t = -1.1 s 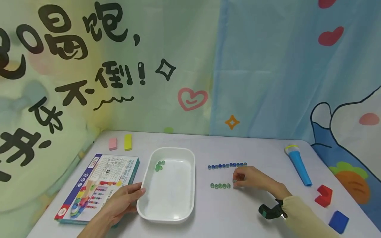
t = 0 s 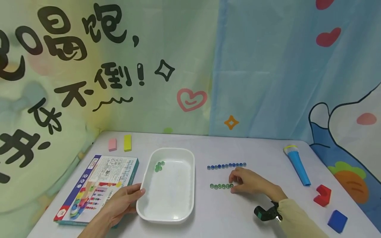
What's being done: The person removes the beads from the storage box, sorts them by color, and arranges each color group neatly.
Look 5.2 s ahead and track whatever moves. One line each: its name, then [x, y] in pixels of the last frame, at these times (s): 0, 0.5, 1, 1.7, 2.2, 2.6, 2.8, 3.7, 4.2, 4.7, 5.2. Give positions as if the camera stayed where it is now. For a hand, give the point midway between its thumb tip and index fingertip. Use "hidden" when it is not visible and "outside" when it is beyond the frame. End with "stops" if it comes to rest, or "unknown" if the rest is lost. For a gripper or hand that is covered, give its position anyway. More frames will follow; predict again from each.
green glass bead: hidden hidden hidden [161, 173] [183, 157] [236, 175] [239, 184] [235, 185] stops
right hand: [234, 184] [209, 164] [167, 166] [167, 172] [188, 159] [237, 174] [241, 183] [237, 185] [236, 177] [173, 162] [162, 175]

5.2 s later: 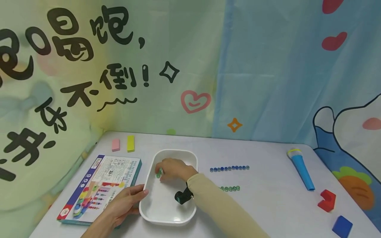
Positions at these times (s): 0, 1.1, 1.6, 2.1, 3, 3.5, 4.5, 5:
green glass bead: [158, 176] [236, 176] [242, 187] stops
green glass bead: [159, 172] [159, 172] [159, 172] [159, 172] [159, 172] [160, 173] [201, 159] [247, 182]
right hand: [165, 176] [238, 175] [245, 186] [244, 187] [174, 165] [167, 174] [204, 161] [249, 182]

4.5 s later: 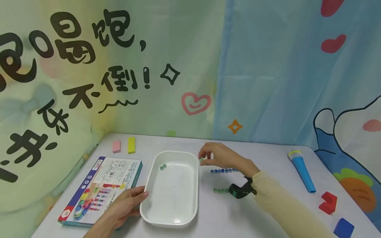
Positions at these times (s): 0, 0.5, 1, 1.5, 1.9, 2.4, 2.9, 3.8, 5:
green glass bead: [201, 160] [247, 184] [246, 188] stops
green glass bead: [161, 168] [161, 168] [161, 168] [161, 168] [161, 168] [161, 168] [162, 173] [227, 163] [250, 187]
right hand: [204, 162] [250, 183] [247, 188] [247, 187] [227, 168] [170, 165] [168, 174] [229, 164] [252, 186]

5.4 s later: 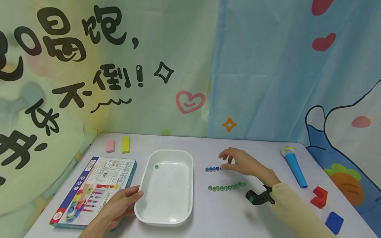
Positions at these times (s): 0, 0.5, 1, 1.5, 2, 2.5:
green glass bead: [157, 167] [157, 167] [157, 167] [158, 171] [205, 157] [249, 178]
right hand: [224, 162] [171, 162] [163, 169] [166, 169] [208, 158] [251, 175]

